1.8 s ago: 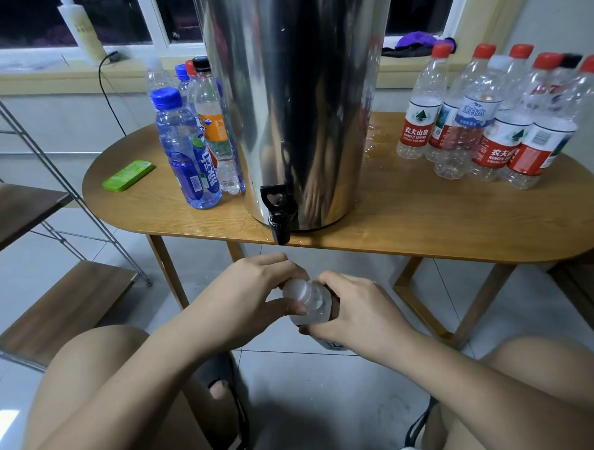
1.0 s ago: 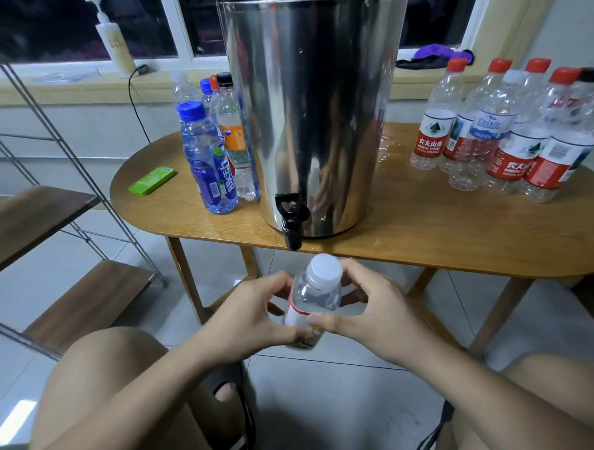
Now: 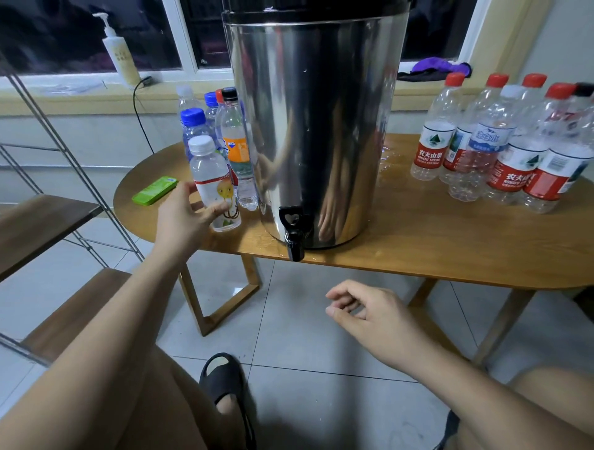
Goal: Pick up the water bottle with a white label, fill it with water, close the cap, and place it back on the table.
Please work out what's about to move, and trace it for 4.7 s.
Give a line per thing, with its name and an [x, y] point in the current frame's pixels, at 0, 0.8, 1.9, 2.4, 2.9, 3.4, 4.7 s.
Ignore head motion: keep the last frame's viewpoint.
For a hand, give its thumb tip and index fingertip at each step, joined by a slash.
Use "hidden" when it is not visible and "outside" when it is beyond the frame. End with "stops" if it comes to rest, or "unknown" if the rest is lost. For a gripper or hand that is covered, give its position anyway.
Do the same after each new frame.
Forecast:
clear bottle with blue-and-white label: [486, 145] [486, 145] [474, 145] [423, 198] [329, 333] [350, 329] [339, 318]
white cap of blue-label bottle: [511, 91] [511, 91] [499, 90] [457, 118] [311, 276] [325, 287] [305, 291]
left hand: [229, 200]/[206, 186] [276, 268]/[272, 269] [318, 300]/[316, 296] [321, 298]/[319, 295] [332, 305]/[333, 278] [322, 298]/[327, 283] [307, 300]/[297, 292]
right hand: [332, 311]/[331, 303] [377, 255]/[378, 251] [451, 162]/[473, 165] [395, 238]/[416, 222] [324, 365]/[336, 337] [332, 348]/[341, 309] [331, 344]/[339, 301]

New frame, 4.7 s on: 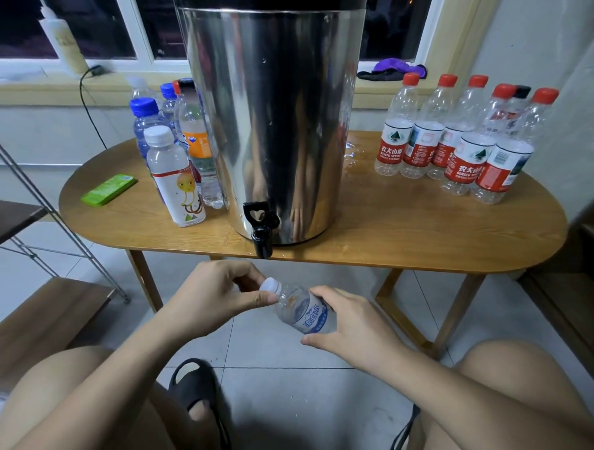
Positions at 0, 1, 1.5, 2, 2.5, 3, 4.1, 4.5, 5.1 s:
clear bottle with blue-and-white label: [307, 313] [293, 306] [292, 305] [283, 308] [281, 310] [280, 311] [275, 305] stops
white cap of blue-label bottle: [270, 288] [210, 238] hidden hidden hidden hidden hidden hidden hidden
left hand: [276, 297]/[266, 289] [219, 234]/[214, 225] [219, 224]/[221, 215] [264, 230]/[262, 217] [267, 232]/[263, 225] [260, 232]/[260, 222] [258, 231]/[260, 223] stops
right hand: [301, 340]/[309, 296] [284, 328]/[298, 292] [281, 324]/[296, 291] [272, 326]/[285, 291] [270, 327]/[284, 294] [268, 328]/[284, 296] [264, 321]/[282, 291] stops

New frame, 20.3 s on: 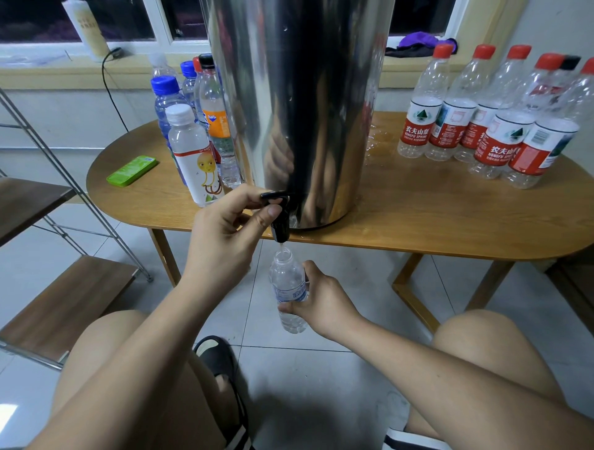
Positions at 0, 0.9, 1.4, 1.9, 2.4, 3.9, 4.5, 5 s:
clear bottle with blue-and-white label: [289, 289] [288, 288] [288, 288] [288, 289] [288, 290] [288, 290] [290, 290] [297, 297]
left hand: [273, 210]/[275, 206] [273, 209]/[276, 206] [273, 211]/[276, 207] [273, 210]/[276, 207] [272, 210]/[274, 207] [273, 210]/[276, 205] [238, 204]/[240, 201] [238, 219]/[238, 213]

